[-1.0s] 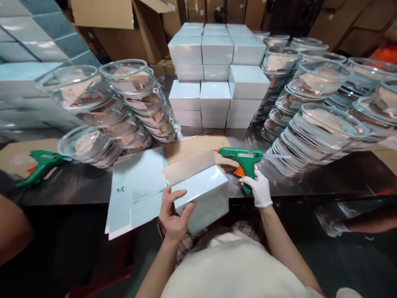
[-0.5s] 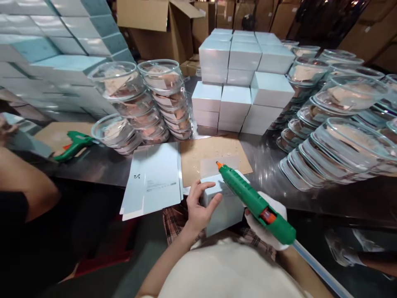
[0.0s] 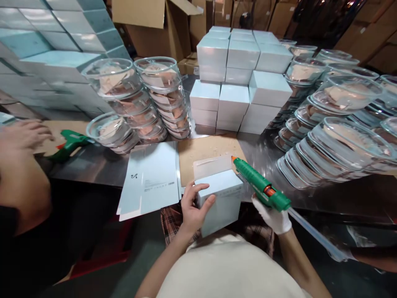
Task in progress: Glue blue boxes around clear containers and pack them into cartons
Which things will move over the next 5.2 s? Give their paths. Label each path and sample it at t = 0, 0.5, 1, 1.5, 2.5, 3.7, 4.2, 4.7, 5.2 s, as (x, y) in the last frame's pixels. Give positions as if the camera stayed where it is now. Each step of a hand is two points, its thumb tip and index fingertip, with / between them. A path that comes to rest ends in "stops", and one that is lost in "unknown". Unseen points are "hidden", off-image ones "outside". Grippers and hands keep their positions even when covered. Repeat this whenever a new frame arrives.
green hot glue gun: (259, 185) (242, 174) (244, 167) (244, 167) (234, 168) (246, 170) (246, 170) (250, 168) (236, 198)
light blue box: (218, 199) (216, 203) (219, 208) (210, 192) (237, 87) stops
light blue box: (151, 176) (151, 176) (151, 176) (151, 176) (142, 181) (213, 195) (212, 207) (210, 211) (222, 205)
left hand: (211, 195)/(206, 189) (206, 194)/(202, 187) (201, 189)/(199, 183) (187, 168)/(188, 170) (141, 172)/(120, 171) (210, 217)/(197, 196) (205, 210)/(197, 201) (201, 194)/(195, 188) (217, 191)/(213, 184)
right hand: (253, 194)/(256, 198) (243, 168)/(244, 176) (239, 202)/(226, 185) (228, 212)/(234, 198) (234, 163)/(236, 165) (230, 204)/(236, 172) (246, 185)/(245, 177) (243, 178)/(249, 179) (230, 205)/(232, 203)

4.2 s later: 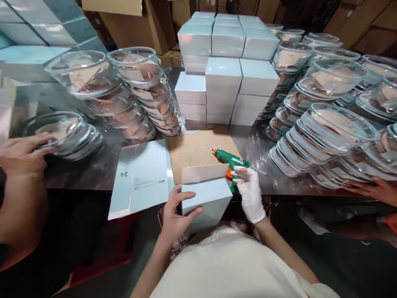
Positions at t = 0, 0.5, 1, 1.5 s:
green hot glue gun: (232, 162) (239, 159) (223, 191) (247, 167)
light blue box: (206, 201) (204, 205) (214, 199) (210, 199)
left hand: (198, 206)/(191, 197) (193, 189)/(188, 184) (209, 185)/(205, 178) (203, 188)/(196, 182)
right hand: (238, 177)/(238, 169) (236, 170)/(242, 171) (223, 198)/(224, 195) (238, 178)/(241, 180)

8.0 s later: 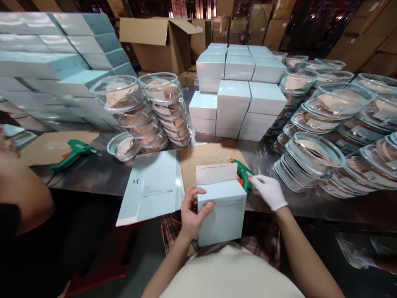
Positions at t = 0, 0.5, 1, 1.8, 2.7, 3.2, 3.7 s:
light blue box: (221, 211) (219, 217) (208, 195) (200, 96) stops
light blue box: (151, 186) (151, 186) (151, 186) (153, 185) (200, 229) (209, 210) (220, 211)
left hand: (212, 202)/(205, 195) (206, 196)/(202, 190) (181, 173)/(182, 173) (138, 178)/(117, 178) (192, 230)/(188, 205) (192, 224)/(188, 208) (214, 232)/(207, 216)
right hand: (244, 176)/(246, 184) (232, 203)/(223, 192) (223, 221)/(218, 214) (203, 94)/(201, 90) (222, 213)/(216, 221) (230, 219)/(239, 185) (240, 200)/(245, 185)

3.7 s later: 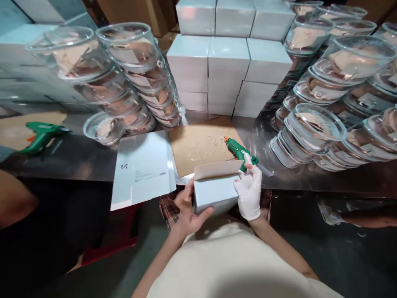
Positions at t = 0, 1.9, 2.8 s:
green hot glue gun: (240, 152) hidden (245, 163)
light blue box: (216, 190) (212, 194) (213, 200)
left hand: (210, 209)/(203, 196) (202, 183)/(198, 177) (197, 188)/(190, 179)

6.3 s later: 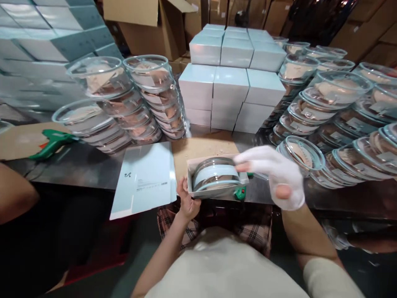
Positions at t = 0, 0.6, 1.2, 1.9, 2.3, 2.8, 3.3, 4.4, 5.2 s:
green hot glue gun: (243, 179) (243, 179) (244, 173) (267, 164) (233, 197) (255, 174) (244, 171) stops
light blue box: (217, 182) (214, 179) (212, 181) (218, 202) (217, 207) (213, 203) (217, 206) (203, 180) (268, 60)
left hand: (198, 201)/(180, 178) (193, 208)/(200, 187) (207, 197)/(200, 183) (211, 188)/(208, 184) (216, 191)/(214, 186) (208, 191)/(202, 187) (206, 194)/(201, 188) (164, 181)/(165, 180) (181, 176)/(169, 163)

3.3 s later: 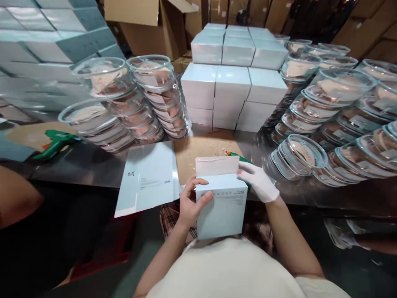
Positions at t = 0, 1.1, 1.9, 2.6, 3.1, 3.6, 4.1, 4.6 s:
light blue box: (221, 204) (207, 178) (271, 60) (271, 66) stops
light blue box: (148, 177) (148, 177) (148, 177) (153, 177) (145, 180) (192, 219) (194, 218) (214, 194)
left hand: (210, 192)/(205, 187) (169, 179)/(170, 178) (186, 174)/(174, 162) (152, 166)/(129, 174) (137, 167)/(106, 171) (192, 214)/(185, 197) (186, 222)/(181, 201) (202, 218)/(193, 203)
right hand: (236, 172)/(234, 167) (238, 189)/(239, 182) (284, 79)/(295, 58) (261, 77)/(278, 67) unknown

